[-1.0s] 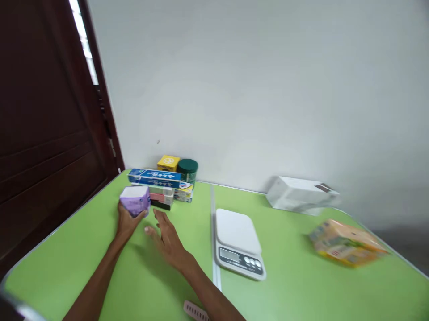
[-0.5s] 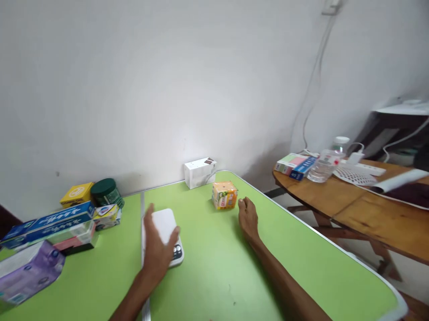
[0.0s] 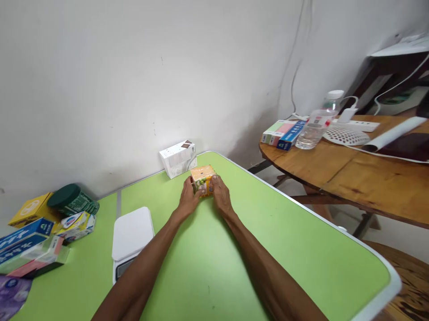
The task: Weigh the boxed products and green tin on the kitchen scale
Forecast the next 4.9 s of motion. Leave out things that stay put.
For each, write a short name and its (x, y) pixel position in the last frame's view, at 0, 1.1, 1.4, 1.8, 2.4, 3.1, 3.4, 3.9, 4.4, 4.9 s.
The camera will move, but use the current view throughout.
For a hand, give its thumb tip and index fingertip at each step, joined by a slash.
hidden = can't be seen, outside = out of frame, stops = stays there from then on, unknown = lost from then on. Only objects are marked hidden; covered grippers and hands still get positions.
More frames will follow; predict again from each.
orange tissue pack: (203, 180) (124, 228) (127, 226) (127, 226) (127, 226) (127, 226) (127, 226) (58, 261) (25, 292) outside
purple tissue pack: (13, 295) (13, 295) (13, 295) (13, 295) (13, 295) (13, 295) (13, 295) (13, 295) (6, 299) outside
left hand: (205, 189)/(196, 175) (120, 241)/(118, 220) (95, 243)/(98, 226) (95, 248)/(99, 232) (97, 248)/(101, 233) (99, 248)/(103, 233) (108, 252)/(97, 231) (52, 285)/(27, 266) (12, 317)/outside outside
right hand: (215, 175)/(206, 179) (126, 223)/(129, 212) (160, 212)/(162, 203) (157, 214)/(158, 208) (156, 215)/(154, 214) (152, 219)/(153, 212) (127, 236)/(138, 203) (58, 272)/(75, 238) (20, 299)/(45, 265) (18, 306)/(33, 263)

